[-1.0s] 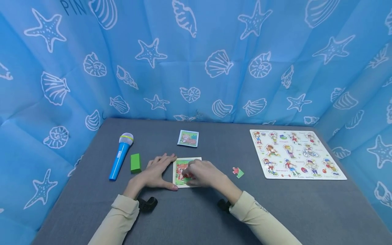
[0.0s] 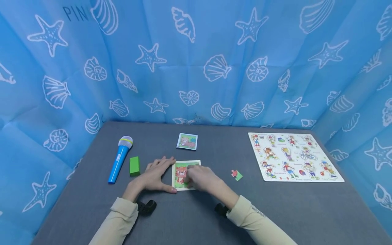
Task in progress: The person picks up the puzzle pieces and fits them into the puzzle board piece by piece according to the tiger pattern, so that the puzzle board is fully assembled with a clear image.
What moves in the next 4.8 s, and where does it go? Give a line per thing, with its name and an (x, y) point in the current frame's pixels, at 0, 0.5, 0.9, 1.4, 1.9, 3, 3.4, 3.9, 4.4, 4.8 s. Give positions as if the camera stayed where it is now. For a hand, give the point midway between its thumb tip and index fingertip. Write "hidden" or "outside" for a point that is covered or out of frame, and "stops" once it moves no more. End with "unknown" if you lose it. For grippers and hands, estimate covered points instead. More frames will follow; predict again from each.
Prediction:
pink and green jigsaw piece: (236, 175) (236, 175) (236, 175) (236, 175) (235, 175) (235, 175) (215, 175) (200, 178) stops
right hand: (190, 186) (190, 187) (191, 185) (207, 174) (238, 174) (234, 177) (215, 179) (200, 183) (199, 185) (198, 185)

